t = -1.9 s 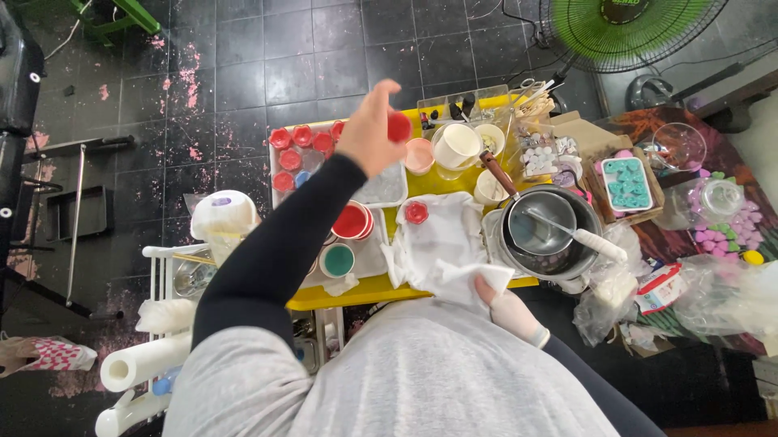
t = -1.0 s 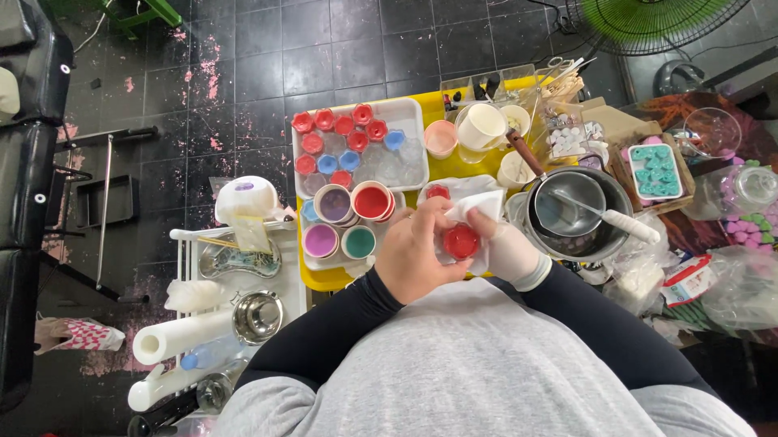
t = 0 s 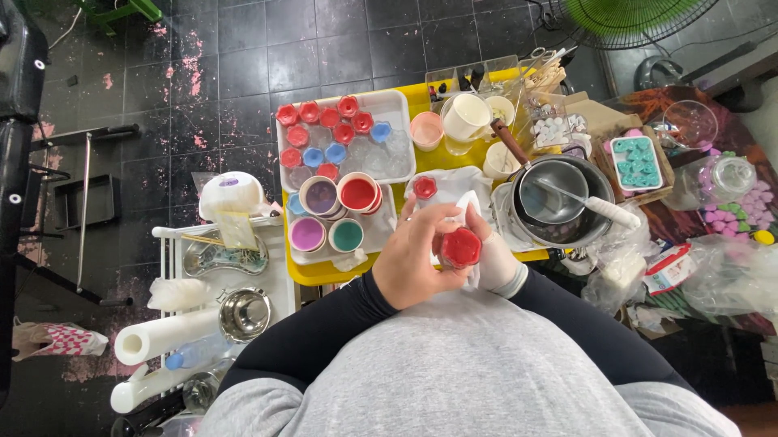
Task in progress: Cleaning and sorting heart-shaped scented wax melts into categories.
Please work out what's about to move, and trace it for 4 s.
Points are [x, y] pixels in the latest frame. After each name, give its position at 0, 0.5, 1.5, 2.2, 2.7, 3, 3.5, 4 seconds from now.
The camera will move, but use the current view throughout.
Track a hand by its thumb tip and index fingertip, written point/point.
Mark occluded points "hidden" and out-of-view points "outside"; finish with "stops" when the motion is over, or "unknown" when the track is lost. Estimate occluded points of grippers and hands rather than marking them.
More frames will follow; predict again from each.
white paper towel: [464, 209] [477, 216] [487, 222] [472, 224] [479, 234] [492, 252] [497, 254] [462, 253]
red hexagonal wax melt: [461, 248] [440, 216] [455, 242] [457, 257] [429, 241] [427, 206] [428, 205] [417, 208]
left hand: [465, 273]/[455, 221] [450, 241]/[408, 168] [466, 266]/[443, 193] [462, 269]/[468, 231] [442, 255]/[435, 209] [440, 220]/[427, 180] [437, 222]/[417, 180] [350, 129]/[356, 119]
right hand: [478, 206]/[436, 216] [491, 227]/[456, 172] [508, 201]/[464, 192] [459, 228]/[457, 236] [461, 229]/[469, 243] [481, 248]/[481, 252] [488, 250]/[483, 249] [455, 249]/[450, 249]

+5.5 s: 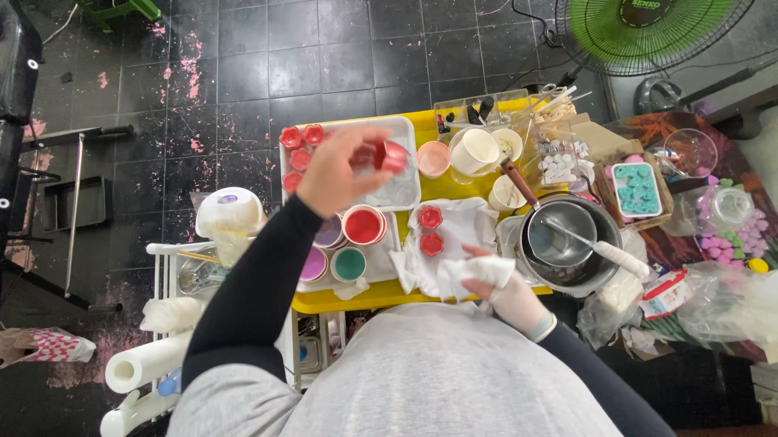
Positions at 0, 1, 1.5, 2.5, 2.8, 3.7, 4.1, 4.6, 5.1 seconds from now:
white paper towel: [477, 273] [495, 264] [488, 281] [481, 336] [500, 337] [546, 287] [542, 307] [521, 303] [520, 304]
red hexagonal wax melt: [390, 157] [472, 305] [489, 327] hidden hidden [463, 240] [471, 220] [462, 222] [462, 222]
left hand: [387, 176]/[385, 136] [472, 322]/[457, 240] [487, 339]/[487, 281] [464, 320]/[464, 251] [470, 304]/[487, 261] [467, 250]/[474, 215] [467, 231]/[469, 199] [406, 194]/[403, 171] [372, 156]/[378, 143]
right hand: [467, 285]/[461, 269] [500, 278]/[453, 260] [503, 279]/[444, 281] [469, 314]/[458, 300] [488, 317]/[476, 309] [542, 289]/[538, 279] [546, 306]/[538, 295] [522, 305]/[515, 297] [522, 306]/[516, 297]

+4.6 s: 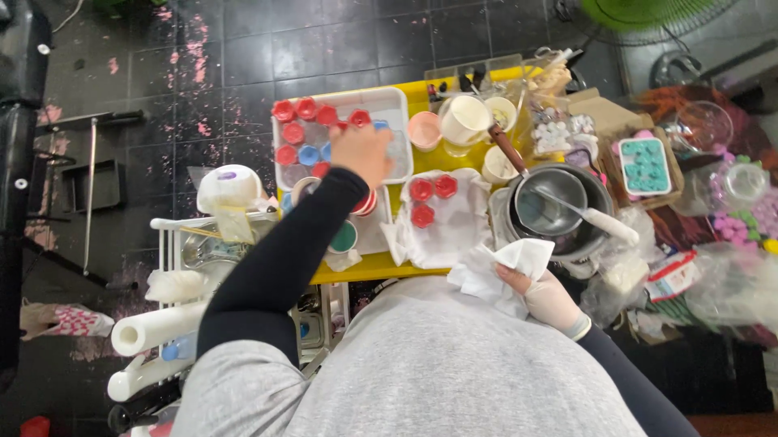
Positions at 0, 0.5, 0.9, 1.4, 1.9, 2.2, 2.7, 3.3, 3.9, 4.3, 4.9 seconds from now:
white paper towel: [501, 269] [500, 271] [499, 273] [460, 215] [458, 219] [477, 228] [475, 225] [485, 238] [432, 258] [448, 272] [492, 240]
red hexagonal wax melt: [359, 119] [367, 122] [363, 109] [410, 205] [444, 257] [466, 264] [467, 271] [422, 238] hidden hidden [457, 250]
left hand: [390, 163]/[387, 140] [362, 130]/[368, 117] [359, 123]/[354, 102] [414, 226]/[409, 190] [444, 277]/[435, 196] [463, 288]/[484, 226] [472, 303]/[484, 245] [434, 263]/[414, 202] [398, 217]/[438, 224] [416, 218]/[450, 212] [472, 270]/[469, 229]
right hand: [502, 271]/[496, 265] [502, 272]/[497, 264] [501, 272]/[495, 267] [451, 211]/[453, 178] [434, 233]/[423, 227] [460, 250]/[439, 227] [497, 226]/[451, 228] [459, 246]/[451, 238] [425, 276]/[408, 248] [447, 290]/[431, 275] [485, 243]/[459, 222]

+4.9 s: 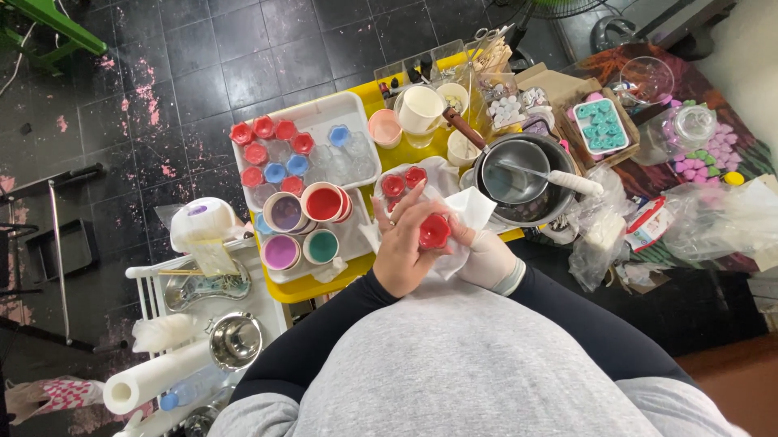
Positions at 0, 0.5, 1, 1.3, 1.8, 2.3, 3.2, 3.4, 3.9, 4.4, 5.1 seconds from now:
white paper towel: [466, 216] [482, 209] [533, 212] [524, 223] [503, 231] [498, 243] [488, 244] [487, 240] [449, 195] [438, 207] [434, 216]
red hexagonal wax melt: [434, 231] [436, 232] [428, 214] [425, 203] [415, 206] stops
red hexagonal wax melt: [301, 142] [301, 142] [301, 142] [301, 142] [301, 142] [310, 148] [311, 135] [311, 132] [380, 194] [418, 243] [436, 266]
left hand: [451, 247]/[440, 207] [449, 247]/[436, 205] [434, 232]/[435, 201] [429, 217]/[426, 187] [347, 171]/[345, 168] [313, 164]/[317, 139] [310, 136]/[316, 134] [313, 137]/[310, 114] [390, 214]/[369, 161] [430, 261]/[410, 214] [444, 273]/[449, 242]
right hand: [459, 220]/[432, 205] [461, 219]/[448, 203] [529, 208]/[541, 180] [518, 223]/[515, 200] [502, 228]/[491, 209] [499, 241]/[490, 221] [492, 241]/[485, 223] [489, 240]/[483, 223] [441, 202]/[431, 186] [413, 220]/[408, 217] [446, 199]/[400, 218]

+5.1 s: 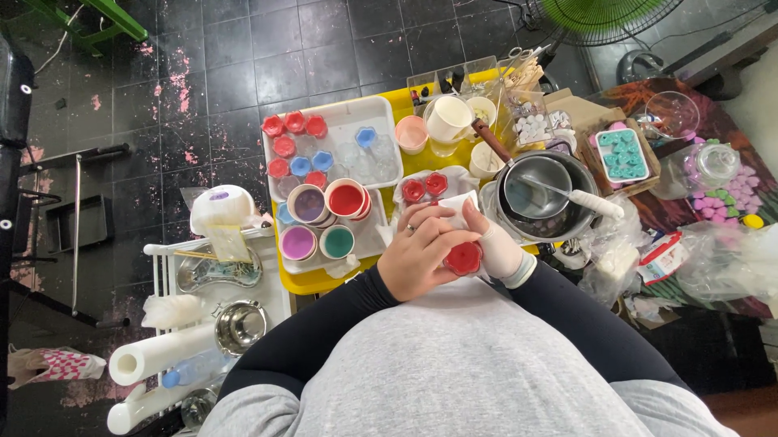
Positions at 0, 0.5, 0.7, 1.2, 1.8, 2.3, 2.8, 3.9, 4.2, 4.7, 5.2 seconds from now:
white paper towel: [459, 212] [483, 197] [451, 219] [435, 253] [456, 216] [464, 228] [442, 221] [522, 240] [510, 240] [503, 246] [505, 251]
red hexagonal wax melt: [463, 257] [430, 232] [421, 227] [426, 235] [431, 244] [419, 240] [451, 260] [426, 236] stops
left hand: [465, 269]/[475, 237] [450, 261]/[432, 214] [442, 241]/[426, 206] [419, 240]/[433, 216] [440, 258]/[431, 231] [440, 258]/[419, 224] [448, 269]/[449, 245] [436, 250]/[423, 225] [432, 241]/[417, 222] [316, 132]/[307, 114] [314, 115]/[303, 107]
right hand: [474, 196]/[425, 212] [473, 194]/[462, 189] [442, 218]/[428, 201] [437, 257]/[424, 251] [450, 227]/[434, 203] [448, 232]/[440, 214] [459, 217]/[427, 218] [542, 234]/[523, 221] [523, 239]/[509, 223] [517, 248]/[504, 233] [522, 255]/[512, 241]

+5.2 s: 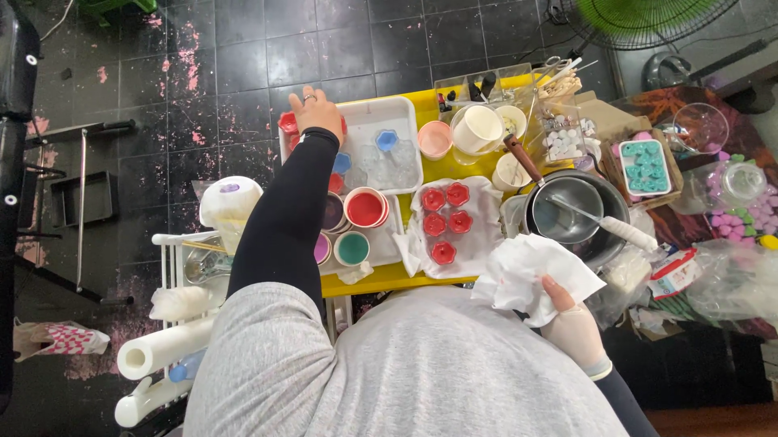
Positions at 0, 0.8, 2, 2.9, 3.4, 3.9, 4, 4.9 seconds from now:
white paper towel: [532, 276] [471, 238] [468, 257] [491, 250] [498, 237] [477, 257] [478, 262] [568, 258]
red hexagonal wax melt: [340, 125] [457, 256] [451, 265] [496, 285] [477, 268] [452, 250] [452, 246] [479, 253]
left hand: [334, 116]/[324, 107] [465, 277]/[441, 206] [486, 280]/[450, 229] [500, 302]/[498, 249] [500, 297]/[486, 253] [472, 263]/[475, 226] [467, 259]/[474, 230] [474, 259]/[477, 237]
right hand: [552, 282]/[540, 265] [484, 251]/[457, 228] [478, 265]/[473, 242] [536, 233]/[458, 245] [507, 241]/[462, 245] [470, 278]/[473, 242] [481, 274]/[476, 249] [579, 279]/[577, 255]

